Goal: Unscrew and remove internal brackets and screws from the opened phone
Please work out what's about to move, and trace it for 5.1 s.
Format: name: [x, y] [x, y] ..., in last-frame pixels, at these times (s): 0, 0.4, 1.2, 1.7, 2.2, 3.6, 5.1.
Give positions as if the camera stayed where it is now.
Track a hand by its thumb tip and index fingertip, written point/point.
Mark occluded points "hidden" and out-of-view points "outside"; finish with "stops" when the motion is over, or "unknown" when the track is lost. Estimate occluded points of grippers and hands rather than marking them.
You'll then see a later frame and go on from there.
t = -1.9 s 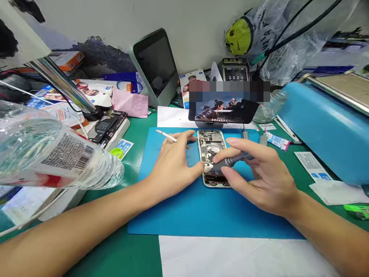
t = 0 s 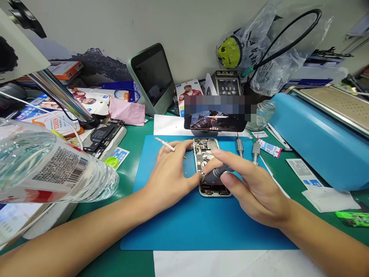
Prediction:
gray precision screwdriver: [218, 173] [214, 178] [213, 175] [214, 177] [216, 177] [225, 165] [223, 166]
left hand: [200, 170]/[198, 143] [205, 168]/[197, 144] [198, 170]/[198, 144] [203, 170]/[198, 144] [208, 169]/[198, 144] [199, 171]/[197, 143] [199, 171]/[198, 143]
right hand: [223, 175]/[209, 151] [219, 178]/[204, 161] [223, 175]/[207, 162] [217, 178]/[207, 169] [216, 184]/[210, 169] [222, 170]/[226, 149] [222, 171]/[222, 151]

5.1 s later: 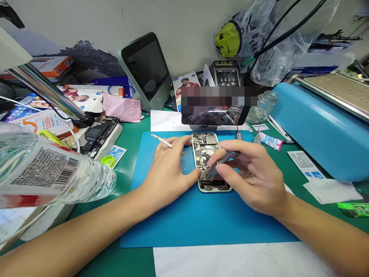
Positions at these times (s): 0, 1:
gray precision screwdriver: [222, 161] [230, 158]
right hand: [221, 166]/[221, 146] [227, 161]/[233, 137]

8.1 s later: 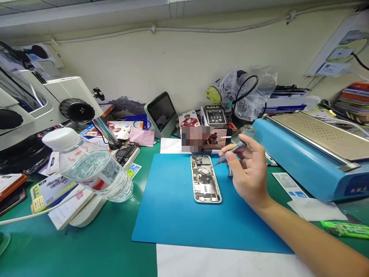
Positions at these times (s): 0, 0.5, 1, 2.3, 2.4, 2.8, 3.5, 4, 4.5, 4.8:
gray precision screwdriver: [231, 153] [230, 153] [227, 153] [211, 162] [212, 162] [209, 161] [192, 157] [212, 154] [211, 157] [210, 157]
slim white cigarette: hidden hidden [171, 195] [167, 147] [166, 147] [163, 146] [163, 146] [168, 144] [174, 146] [173, 146]
right hand: [227, 153]/[237, 136] [227, 153]/[235, 137] [225, 154]/[233, 138] [210, 165]/[212, 148] [211, 165]/[212, 148] [208, 164]/[210, 150] [192, 158]/[194, 148] [210, 153]/[217, 144] [209, 156]/[217, 146] [208, 156]/[216, 146]

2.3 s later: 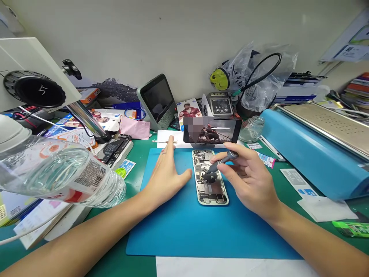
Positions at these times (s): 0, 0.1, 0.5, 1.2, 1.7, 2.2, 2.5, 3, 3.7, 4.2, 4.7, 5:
gray precision screwdriver: [223, 161] [223, 161] [220, 160] [197, 154] [223, 152] [222, 155] [221, 155] stops
slim white cigarette: [165, 142] [165, 141] [161, 140] [161, 140] [167, 139] [175, 141] stops
left hand: [189, 169]/[171, 136] [187, 169]/[171, 135] [175, 162]/[169, 132] [175, 161]/[170, 132] [186, 166]/[177, 131] [193, 173]/[189, 133] [193, 172]/[189, 133] [192, 172]/[189, 133] [192, 172]/[191, 134] stops
right hand: [220, 165]/[224, 144] [221, 165]/[225, 144] [218, 163]/[222, 147] [197, 155]/[200, 143] [221, 150]/[230, 139] [220, 154]/[230, 142] [219, 154]/[228, 142] [218, 154]/[226, 141] stops

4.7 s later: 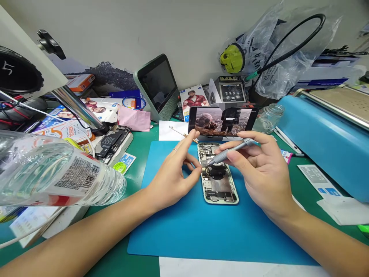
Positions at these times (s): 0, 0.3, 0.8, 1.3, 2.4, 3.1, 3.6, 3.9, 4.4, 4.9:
left hand: [200, 168]/[201, 127] [200, 168]/[201, 127] [199, 167]/[201, 127] [201, 168]/[202, 128] [200, 167]/[200, 127] [199, 167]/[199, 128] [199, 170]/[201, 128] [199, 170]/[201, 129] [198, 171]/[200, 130] [191, 165]/[193, 133]

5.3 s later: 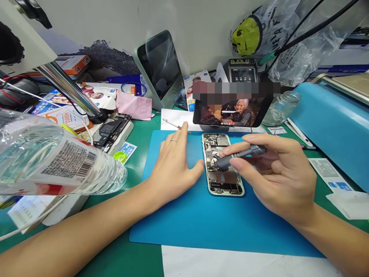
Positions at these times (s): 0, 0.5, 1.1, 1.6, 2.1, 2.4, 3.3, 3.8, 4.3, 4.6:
gray precision screwdriver: [239, 157] [233, 159] [233, 159] [227, 159] [226, 159] [226, 157] [228, 154] [227, 154] [225, 157] [226, 158]
left hand: [200, 158]/[192, 121] [203, 159]/[190, 122] [203, 160]/[188, 123] [204, 160]/[189, 123] [206, 160]/[192, 123] [207, 160]/[194, 122] [209, 161]/[195, 122] [205, 159]/[195, 122] stops
right hand: [232, 159]/[244, 139] [227, 161]/[235, 141] [227, 161]/[234, 141] [229, 164]/[227, 136] [221, 171]/[222, 137] [219, 169]/[223, 133] [220, 166]/[229, 128] [220, 166]/[229, 127] [220, 170]/[227, 131] [225, 168]/[224, 134]

